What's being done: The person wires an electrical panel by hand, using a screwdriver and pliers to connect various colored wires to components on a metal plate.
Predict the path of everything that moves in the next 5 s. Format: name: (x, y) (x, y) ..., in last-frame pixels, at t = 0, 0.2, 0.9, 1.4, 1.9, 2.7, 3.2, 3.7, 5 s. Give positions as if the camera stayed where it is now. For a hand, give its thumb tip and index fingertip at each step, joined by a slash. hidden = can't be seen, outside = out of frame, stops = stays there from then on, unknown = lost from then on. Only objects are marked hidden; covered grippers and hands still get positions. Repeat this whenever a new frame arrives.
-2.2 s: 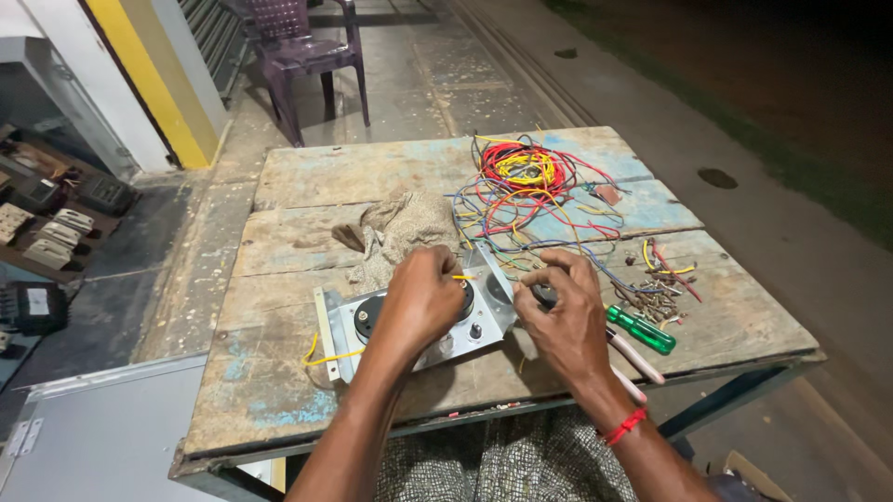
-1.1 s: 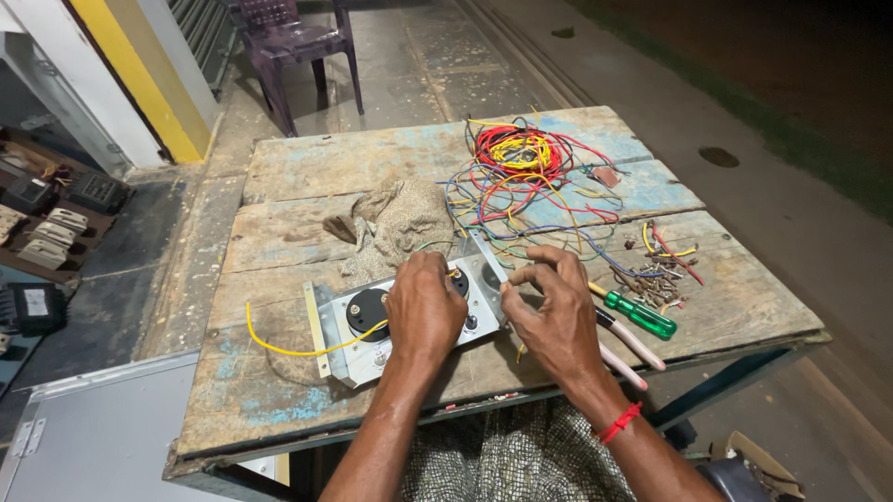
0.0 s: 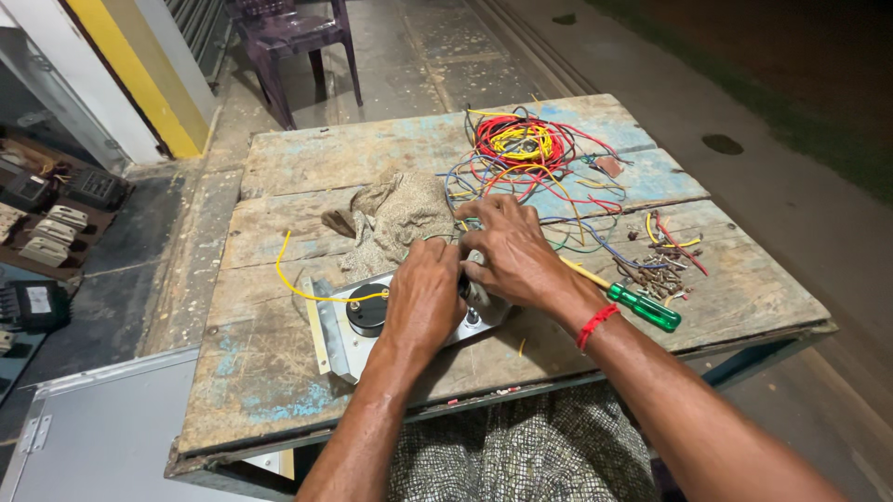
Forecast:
left hand: (447, 288)/(454, 259) (445, 287)/(452, 259) (448, 276)/(441, 269) (446, 277)/(447, 261) (446, 286)/(449, 259) (443, 284)/(449, 262) (445, 297)/(445, 274) (466, 311)/(450, 275) (468, 294)/(469, 275)
right hand: (469, 271)/(470, 256) (465, 270)/(464, 253) (467, 275)/(467, 266) (468, 267)/(465, 256) (469, 266)/(463, 256) (464, 274)/(466, 260) (513, 253)/(514, 246) (575, 330)/(572, 319) (485, 296)/(480, 288)

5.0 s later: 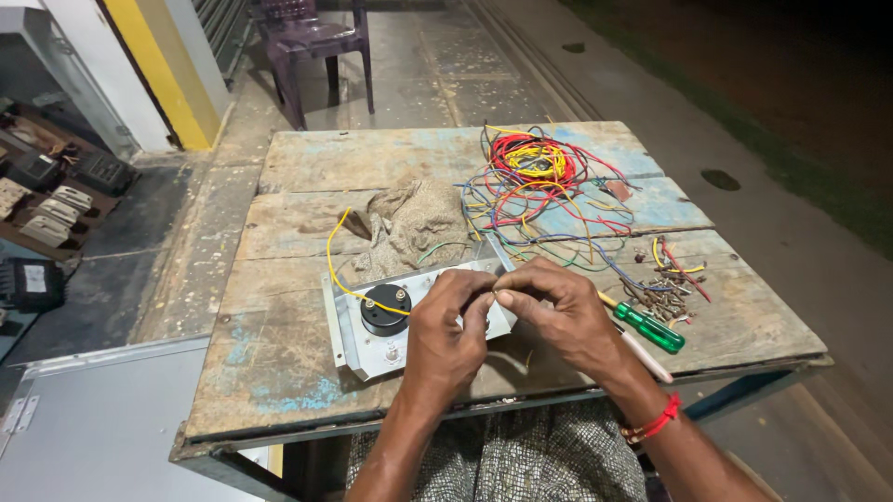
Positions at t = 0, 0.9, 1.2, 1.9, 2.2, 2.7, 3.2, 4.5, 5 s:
left hand: (487, 296)/(490, 279) (493, 296)/(501, 289) (497, 302)/(504, 293) (489, 302)/(491, 280) (469, 313)/(458, 293) (469, 317)/(462, 296) (469, 318)/(462, 296) (473, 320)/(460, 277) (473, 330)/(462, 275)
right hand: (502, 301)/(497, 293) (516, 296)/(504, 311) (510, 301)/(498, 309) (511, 286)/(504, 291) (489, 277)/(494, 265) (475, 273)/(475, 272) (473, 272)/(476, 271) (463, 274)/(481, 254) (473, 279)/(482, 265)

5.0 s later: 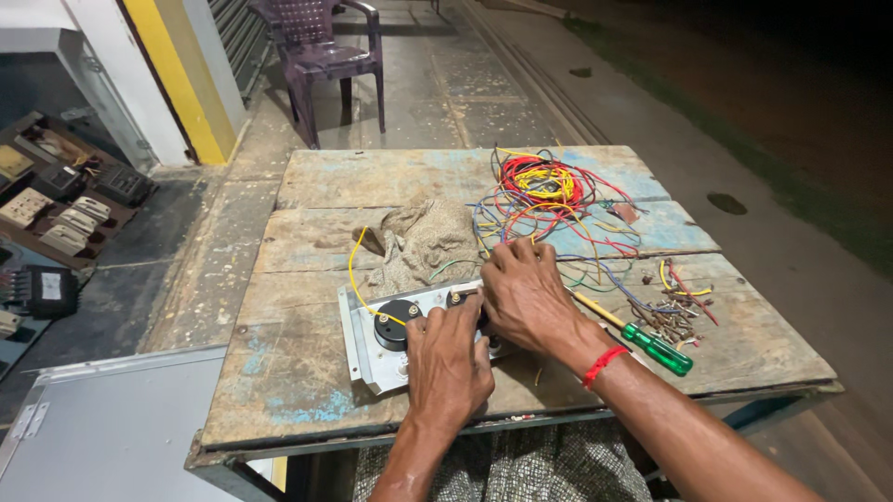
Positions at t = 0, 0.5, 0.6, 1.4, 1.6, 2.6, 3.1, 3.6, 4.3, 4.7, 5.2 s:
left hand: (485, 347)/(475, 293) (487, 344)/(477, 307) stops
right hand: (485, 297)/(494, 284) (473, 292)/(495, 279) (481, 294)/(490, 275) (474, 291)/(491, 283) (481, 295)/(490, 280) (481, 293)/(490, 284) (485, 292)/(488, 281) (483, 295)/(487, 285) (485, 299)/(486, 284) (485, 298)/(489, 285) (499, 284)/(512, 270)

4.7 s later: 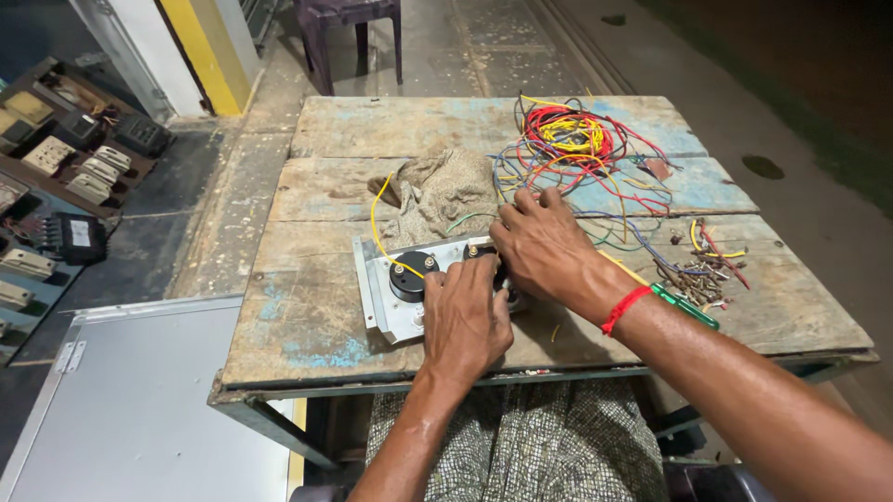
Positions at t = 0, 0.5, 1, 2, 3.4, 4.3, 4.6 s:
metal panel with two black round meters: (442, 283) (451, 290) (454, 270) (461, 280) (484, 272) stops
length of yellow wire: (406, 268) (415, 282) (396, 258) (387, 271) (421, 264) (427, 306) (425, 307)
pink-handled pliers: (645, 299) (645, 299) (628, 295) (621, 314) (632, 298) (617, 306) (628, 298)
small brass nut: hidden (502, 254) (505, 239) (513, 236) hidden hidden hidden
left hand: (506, 297)/(495, 259) (505, 293)/(493, 258) (483, 253)/(476, 218) (483, 271)/(481, 202) (541, 260)/(519, 210) stops
right hand: (505, 249)/(509, 236) (521, 235)/(534, 220) (621, 326)/(644, 287) (616, 363)/(583, 308) (629, 333)/(652, 282) (629, 352)/(628, 324) (630, 331)/(642, 302)

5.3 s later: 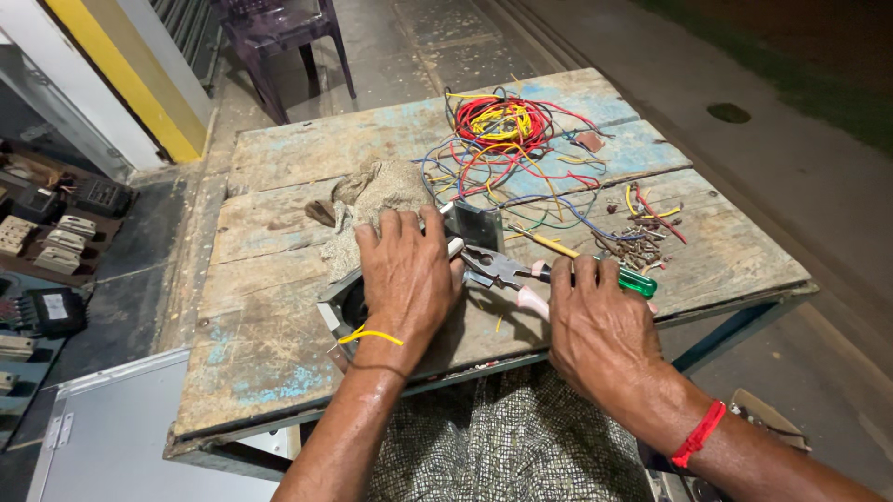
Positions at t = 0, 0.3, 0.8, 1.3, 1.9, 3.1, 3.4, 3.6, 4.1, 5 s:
metal panel with two black round meters: (412, 284) (414, 283) (414, 283) (413, 281) (413, 282) (408, 291) (415, 311) stops
length of yellow wire: (356, 335) (358, 332) (360, 334) (358, 333) (358, 334) (317, 315) (386, 329) (388, 326) (331, 310) (405, 393)
pink-handled pliers: (530, 286) (530, 286) (527, 288) (529, 285) (530, 279) (583, 285) (552, 268) stops
left hand: (459, 265)/(427, 212) (461, 263)/(429, 211) (461, 262)/(430, 212) (461, 260)/(429, 206) (461, 261)/(429, 207) (458, 264)/(416, 224) (465, 280)/(433, 251) (465, 281)/(437, 246) (431, 329)/(420, 279) (494, 331)/(484, 299)
right hand: (565, 314)/(573, 278) (564, 323)/(570, 285) (555, 324)/(568, 296) (556, 316)/(565, 285) (568, 306)/(567, 261) (596, 311)/(612, 284) (563, 297)/(578, 265) (554, 303)/(572, 260) (535, 287)/(538, 265) (553, 311)/(590, 292)

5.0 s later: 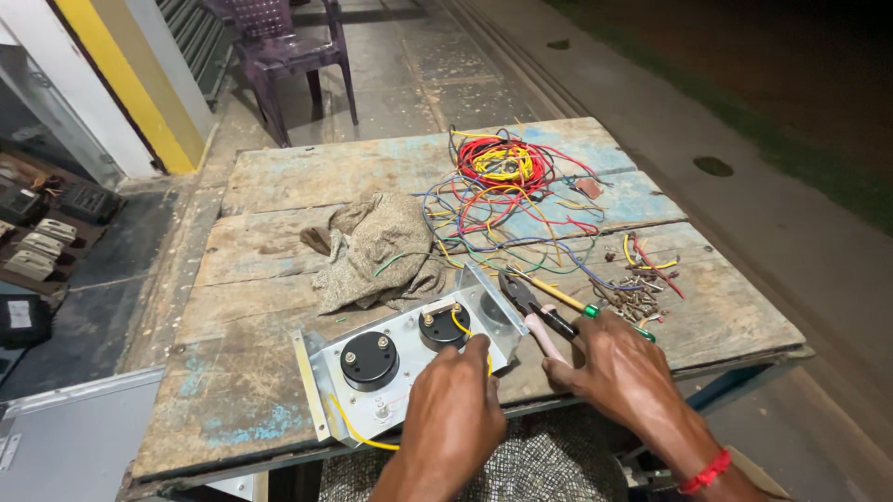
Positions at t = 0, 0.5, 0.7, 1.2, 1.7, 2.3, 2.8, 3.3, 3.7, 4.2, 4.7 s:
length of yellow wire: (391, 446) (391, 461) (391, 456) (379, 456) (356, 444) (359, 444) (356, 444) stops
pink-handled pliers: (544, 325) (579, 299) (589, 324) (543, 392) (546, 402) (544, 436) (536, 428) (523, 419) (516, 422) stops
left hand: (488, 385)/(480, 350) (481, 393)/(476, 389) (471, 404)/(476, 387) (466, 413)/(473, 378) (452, 382)/(461, 376) (454, 385)/(457, 380) (449, 385)/(451, 385) (452, 384)/(456, 382) (457, 387)/(455, 387) stops
right hand: (548, 367)/(587, 349) (610, 332)/(575, 327) (581, 380)/(555, 333) (579, 464)/(522, 387) (590, 477)/(535, 408) outside/(542, 439) (590, 501)/(523, 445) (581, 492)/(513, 444) (573, 491)/(508, 437) (546, 483)/(502, 428) (533, 477)/(501, 432)

